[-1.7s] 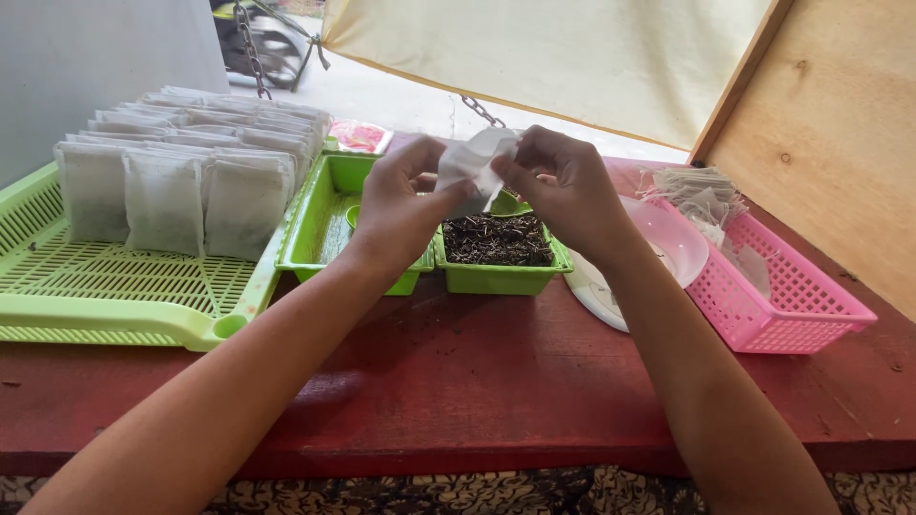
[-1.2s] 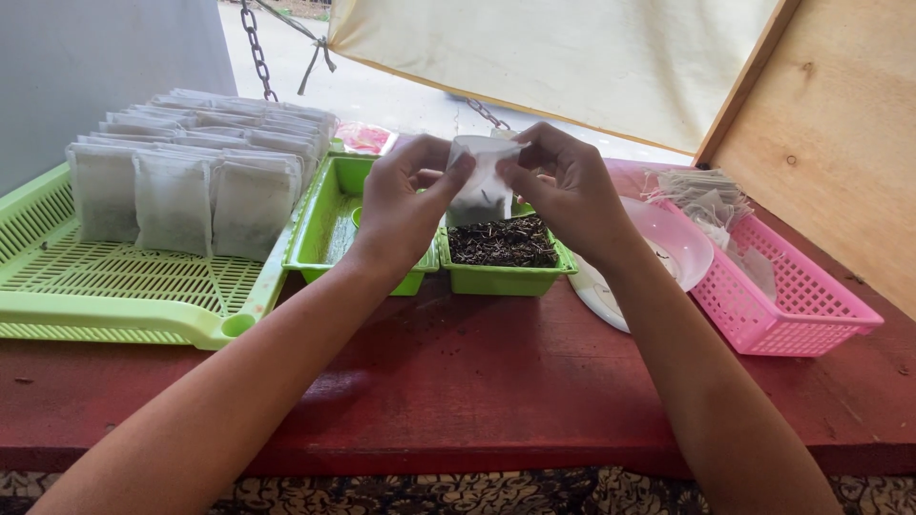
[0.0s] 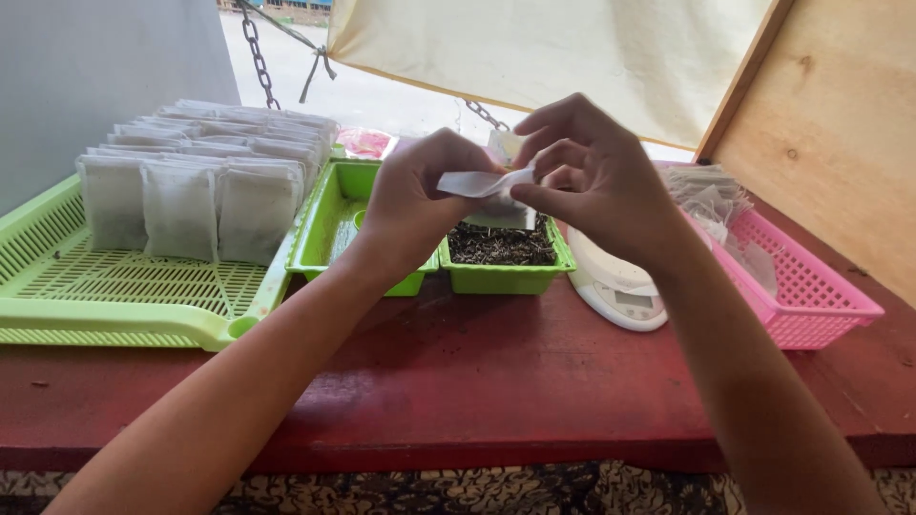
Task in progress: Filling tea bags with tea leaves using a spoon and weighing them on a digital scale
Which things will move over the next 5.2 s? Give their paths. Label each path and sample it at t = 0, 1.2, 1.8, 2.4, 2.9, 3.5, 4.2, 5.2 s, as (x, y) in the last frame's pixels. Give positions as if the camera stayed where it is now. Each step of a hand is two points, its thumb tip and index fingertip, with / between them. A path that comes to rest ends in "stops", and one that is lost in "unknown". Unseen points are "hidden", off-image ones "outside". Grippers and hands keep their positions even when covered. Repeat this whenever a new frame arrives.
white drawstring tea bag: (492, 197) (649, 226) (639, 227) (642, 242) stops
left hand: (494, 188)/(492, 162) (637, 215)/(640, 200) (608, 222)/(634, 182) (627, 227)/(621, 238) (580, 199)/(575, 197) (574, 197)/(570, 198) (601, 217)/(588, 198) (633, 216)/(604, 233)
right hand: (510, 196)/(517, 126) (665, 214)/(666, 240) (661, 211)/(661, 236) (660, 214)/(652, 248) (702, 193)/(670, 219) (688, 192)/(667, 230) (680, 192)/(663, 238) (695, 185)/(658, 232)

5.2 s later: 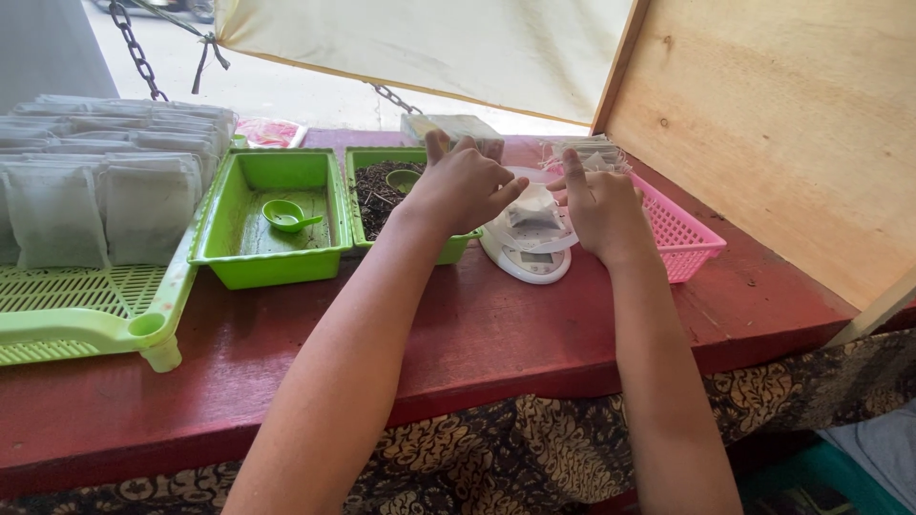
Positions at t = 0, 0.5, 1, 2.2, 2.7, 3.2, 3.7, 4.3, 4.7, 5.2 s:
white drawstring tea bag: (531, 209) (531, 209) (531, 209) (445, 137) (43, 146) outside outside outside outside outside
left hand: (524, 182)/(504, 201) (529, 182)/(509, 199) (530, 187)/(502, 210) (422, 124)/(427, 110) (7, 122)/outside outside outside outside outside outside
right hand: (566, 149)/(548, 195) (560, 155)/(546, 207) (560, 155)/(545, 203) (487, 138)/(470, 131) (149, 139)/(85, 141) outside (3, 225)/outside (17, 261)/(28, 255) (35, 269)/(10, 262) outside

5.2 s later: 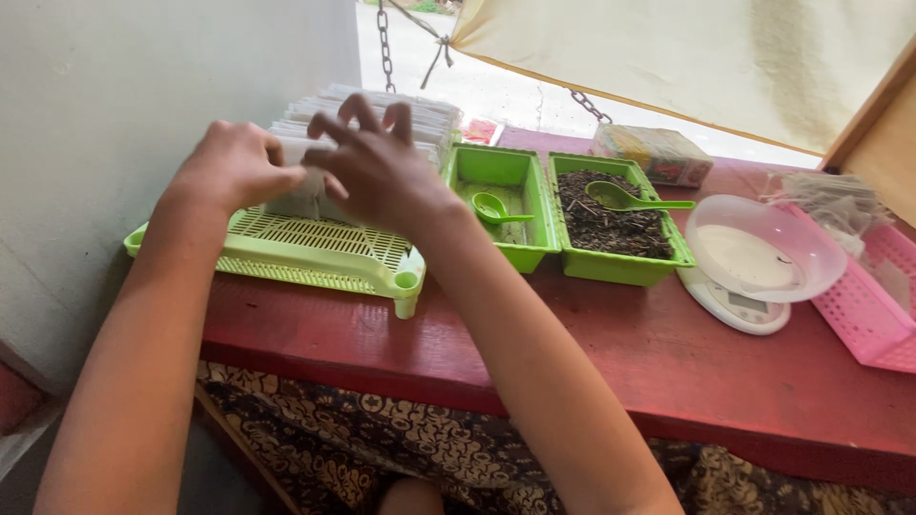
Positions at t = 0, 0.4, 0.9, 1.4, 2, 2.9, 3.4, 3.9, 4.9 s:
white drawstring tea bag: hidden hidden hidden hidden outside (621, 184) (624, 200) (626, 177) (635, 193)
left hand: (295, 180)/(283, 188) (418, 120)/(406, 146) outside/(896, 231) (900, 260)/(868, 232) outside (608, 158)/(620, 162) (616, 170)/(635, 166) (628, 174)/(637, 128) (644, 196)/(626, 204)
right hand: (336, 184)/(311, 168) (691, 158)/(672, 142) outside (888, 296)/(862, 290) outside (665, 177)/(661, 166) (658, 190)/(662, 162) (662, 175)/(684, 164) (649, 178)/(665, 169)

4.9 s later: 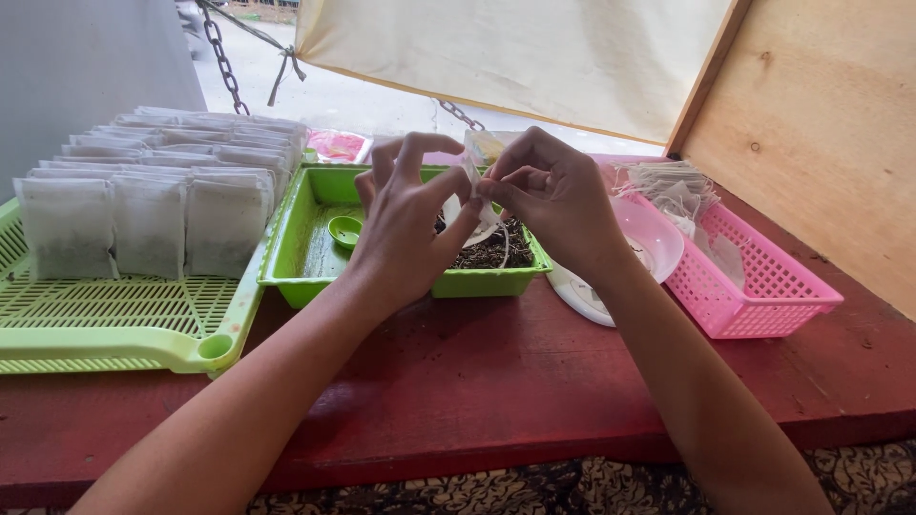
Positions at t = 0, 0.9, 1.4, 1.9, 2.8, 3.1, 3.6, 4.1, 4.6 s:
white drawstring tea bag: (469, 200) (471, 207) (467, 205) (464, 209) (446, 203) (446, 204) (441, 201) (428, 190) (426, 190)
long-handled green plastic spoon: (496, 206) (496, 206) (496, 206) (496, 206) (496, 206) (494, 193) (478, 167) (482, 187) (477, 217)
left hand: (479, 203)/(462, 214) (472, 249)/(480, 140) (490, 246)/(469, 173) (486, 236)/(472, 173) (459, 216)/(454, 185) (464, 224)/(451, 187) (458, 212)/(444, 183) (444, 199)/(427, 173) (442, 199)/(424, 174)
right hand: (481, 183)/(495, 172) (487, 200)/(474, 183) (483, 201)/(474, 183) (474, 203)/(474, 191) (530, 213)/(526, 198) (533, 187)/(527, 182) (520, 167)/(508, 148) (519, 160)/(519, 151) (509, 191)/(508, 177)

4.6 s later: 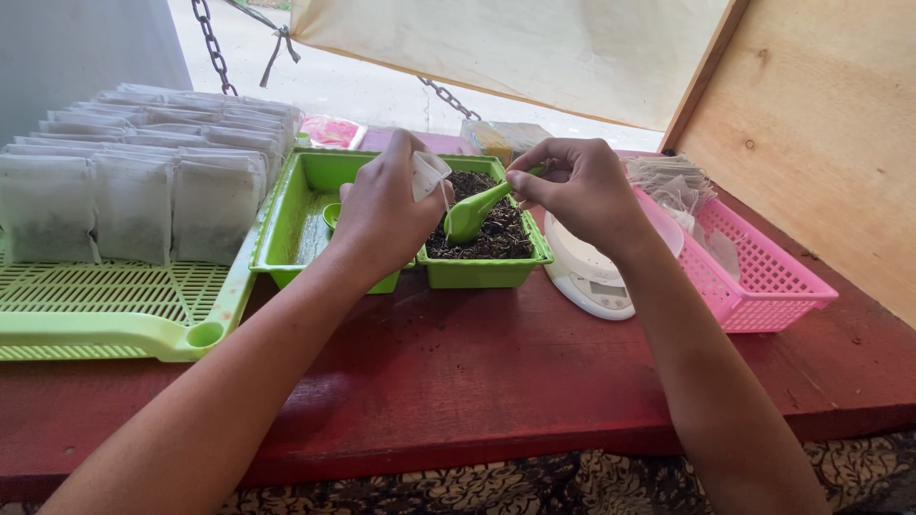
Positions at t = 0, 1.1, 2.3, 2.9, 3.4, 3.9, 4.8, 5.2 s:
white drawstring tea bag: (428, 177) (432, 184) (434, 186) (429, 185) (425, 186) (426, 196) (425, 181) (428, 183)
left hand: (445, 188)/(426, 161) (450, 195)/(427, 176) (461, 205)/(420, 172) (467, 203)/(421, 174) (433, 201)/(414, 176) (430, 219)/(418, 189) (424, 197)/(419, 176) (424, 202)/(419, 178)
right hand: (513, 181)/(512, 167) (516, 178)/(503, 173) (492, 208)/(494, 206) (500, 212)/(503, 208) (504, 205)/(508, 202) (526, 197)/(530, 179) (512, 191)/(503, 188) (504, 201)/(495, 196)

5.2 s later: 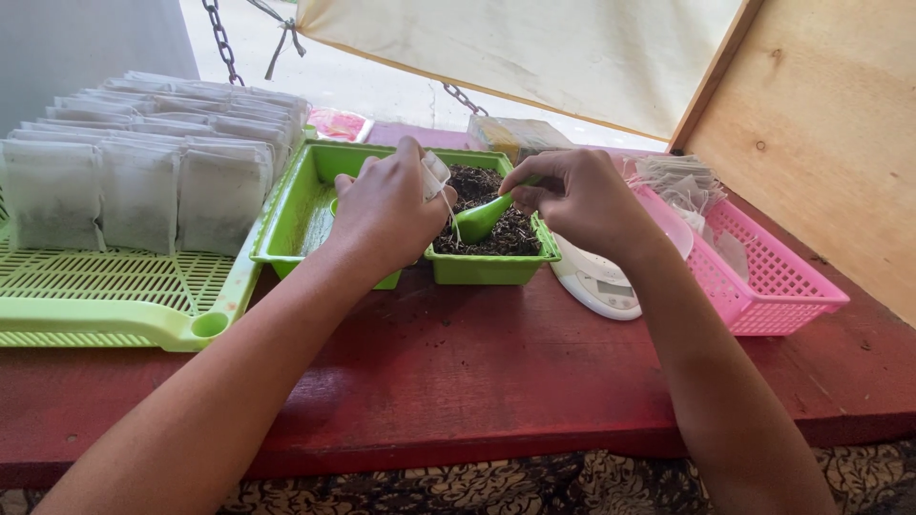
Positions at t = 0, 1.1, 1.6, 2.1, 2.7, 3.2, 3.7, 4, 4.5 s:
white drawstring tea bag: (435, 176) (424, 175) (425, 176) (436, 189) (438, 196) (445, 208) (470, 202) (474, 197) (473, 193)
long-handled green plastic spoon: (490, 213) (488, 222) (502, 200) (510, 187) (509, 190) (505, 206) (509, 192) (509, 187) (511, 176)
left hand: (431, 195)/(426, 171) (425, 190)/(422, 172) (422, 190)/(424, 174) (446, 202)/(426, 181) (448, 211)/(431, 194) (457, 230)/(444, 193) (488, 221)/(481, 178) (500, 211)/(490, 185) (496, 222)/(494, 156)
right hand: (512, 197)/(503, 191) (503, 217)/(500, 216) (527, 200)/(523, 196) (553, 184)/(548, 169) (553, 186)/(554, 168) (537, 195)/(538, 177) (534, 187)/(535, 168) (524, 182)/(519, 166) (535, 158)/(520, 153)

